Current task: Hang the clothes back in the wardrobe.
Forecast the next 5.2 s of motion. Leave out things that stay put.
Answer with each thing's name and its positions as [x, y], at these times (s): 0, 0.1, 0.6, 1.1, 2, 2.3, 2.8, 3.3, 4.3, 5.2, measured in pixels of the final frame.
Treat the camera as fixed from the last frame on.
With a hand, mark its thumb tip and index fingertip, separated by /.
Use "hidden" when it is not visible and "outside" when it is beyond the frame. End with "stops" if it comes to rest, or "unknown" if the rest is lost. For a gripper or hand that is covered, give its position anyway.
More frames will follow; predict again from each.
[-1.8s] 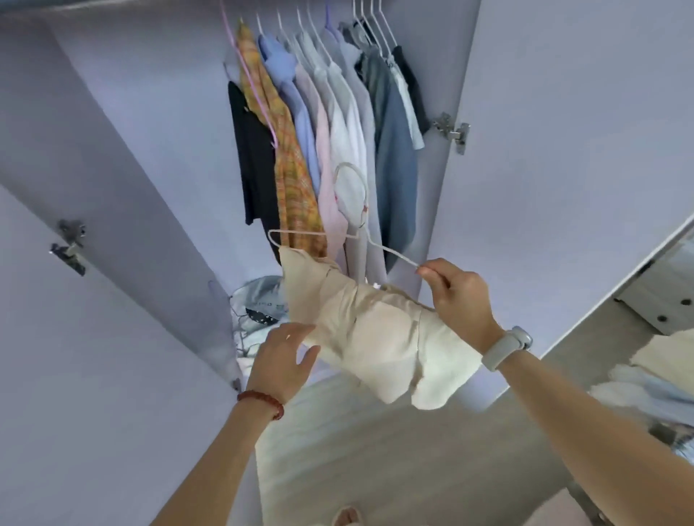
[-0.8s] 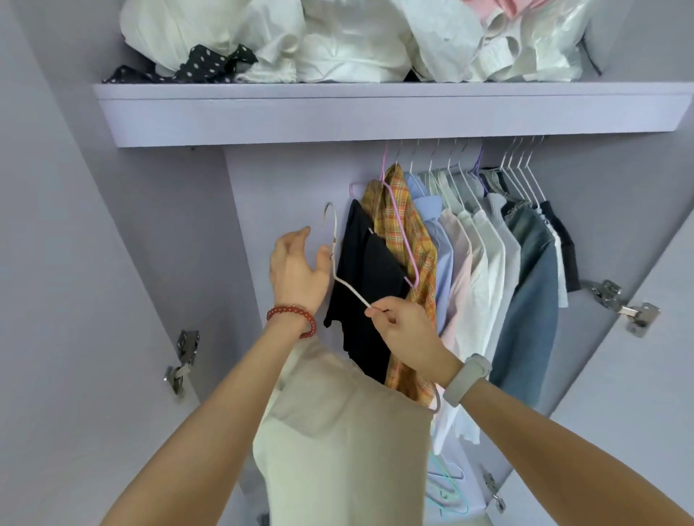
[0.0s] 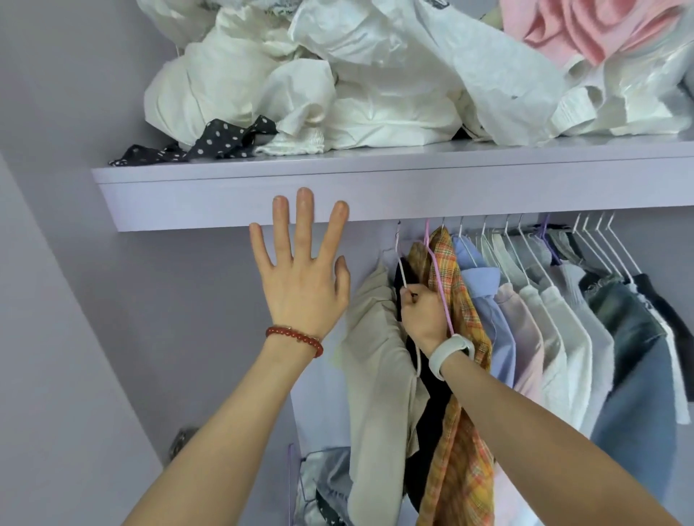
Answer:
left hand: [332, 252]/[338, 198] [330, 254]/[337, 197] [404, 472]/[396, 411] outside unknown
right hand: [407, 291]/[401, 297] [410, 293]/[402, 302] [504, 493]/[492, 445] unknown

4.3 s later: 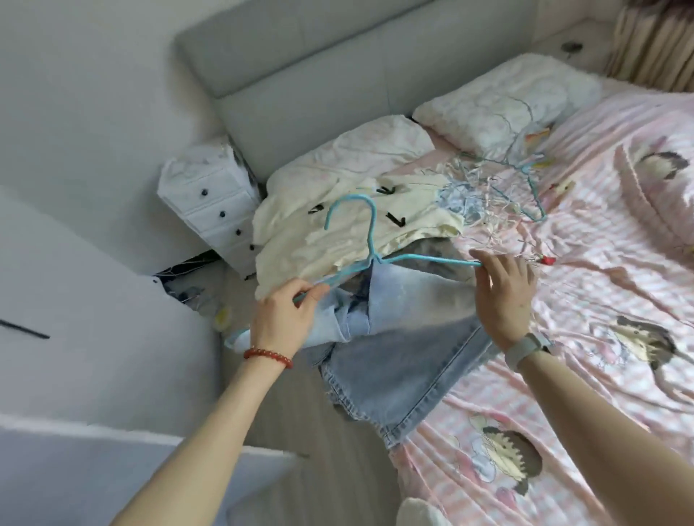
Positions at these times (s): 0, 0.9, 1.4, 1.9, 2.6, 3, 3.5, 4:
blue jeans on teal hanger: [390, 331] outside outside outside outside outside stops
left hand: [325, 283]/[312, 298] outside unknown
right hand: [483, 264]/[477, 253] outside unknown

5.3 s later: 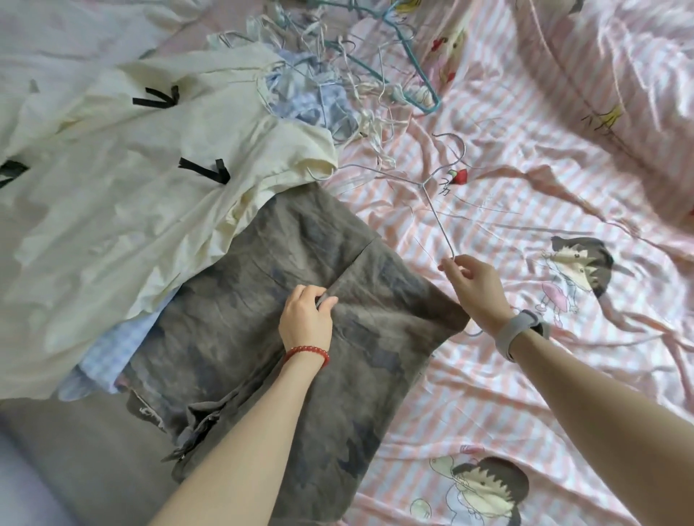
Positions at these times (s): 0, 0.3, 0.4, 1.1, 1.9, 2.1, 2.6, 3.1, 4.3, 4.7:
camouflage shorts on wire hanger: [298, 336] [296, 335] [302, 340] [200, 469] outside outside outside outside hidden hidden
left hand: [329, 294]/[320, 292] [324, 322]/[317, 324] [336, 362]/[330, 364] outside outside outside unknown
right hand: [447, 257]/[440, 273] [474, 287]/[461, 294] [498, 313]/[488, 312] unknown

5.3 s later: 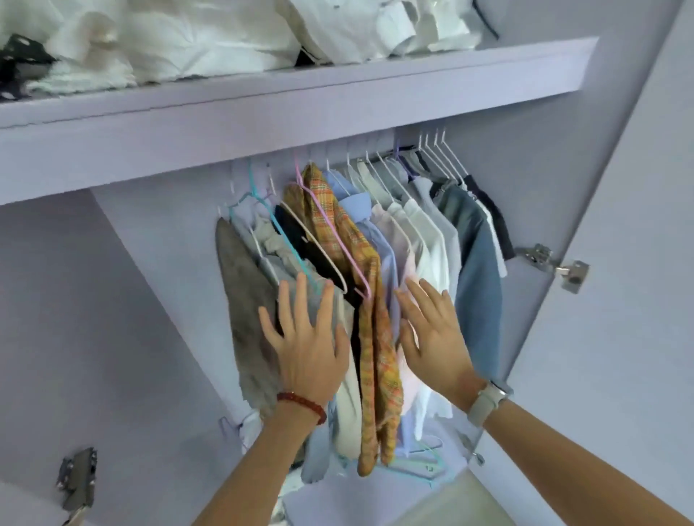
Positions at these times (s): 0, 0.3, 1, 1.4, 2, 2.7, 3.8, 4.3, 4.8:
cream top with black bows on hanger: outside outside outside outside outside outside outside outside [378, 524]
left hand: [338, 321]/[329, 279] [524, 428]/[520, 387] outside outside outside outside outside outside [233, 421]/[188, 409]
right hand: [405, 316]/[397, 289] [652, 464]/[638, 432] unknown

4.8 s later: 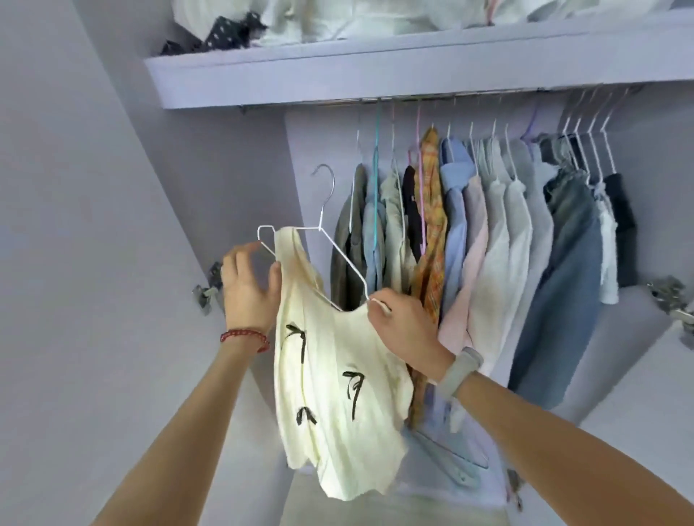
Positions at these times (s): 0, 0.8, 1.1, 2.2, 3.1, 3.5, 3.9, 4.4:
cream top with black bows on hanger: [336, 380] [261, 221] [242, 318] stops
left hand: [276, 260]/[259, 244] [258, 150]/[244, 95] [268, 162]/[252, 116] unknown
right hand: [368, 299]/[370, 310] [338, 188]/[345, 191] [328, 198]/[336, 176] unknown

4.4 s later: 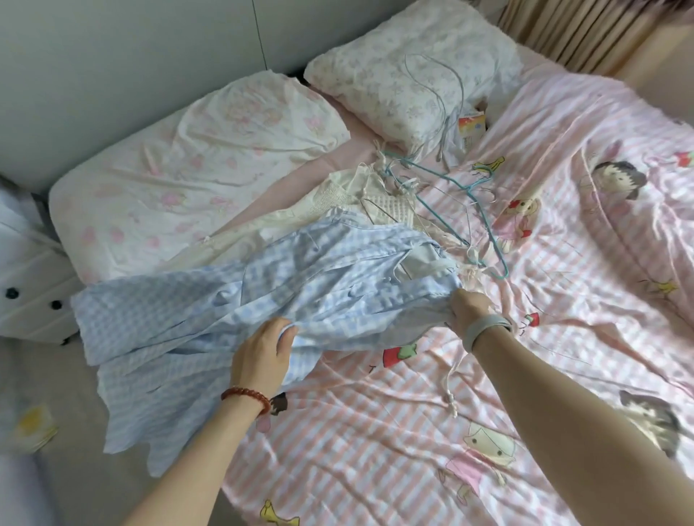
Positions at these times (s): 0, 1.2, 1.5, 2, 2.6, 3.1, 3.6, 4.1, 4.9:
blue gingham dress on hanger: [271, 309] [275, 400] outside outside hidden hidden hidden hidden hidden
left hand: [290, 324]/[289, 324] [208, 478]/[211, 465] outside unknown
right hand: [454, 292]/[455, 297] [431, 381]/[435, 391] outside outside unknown

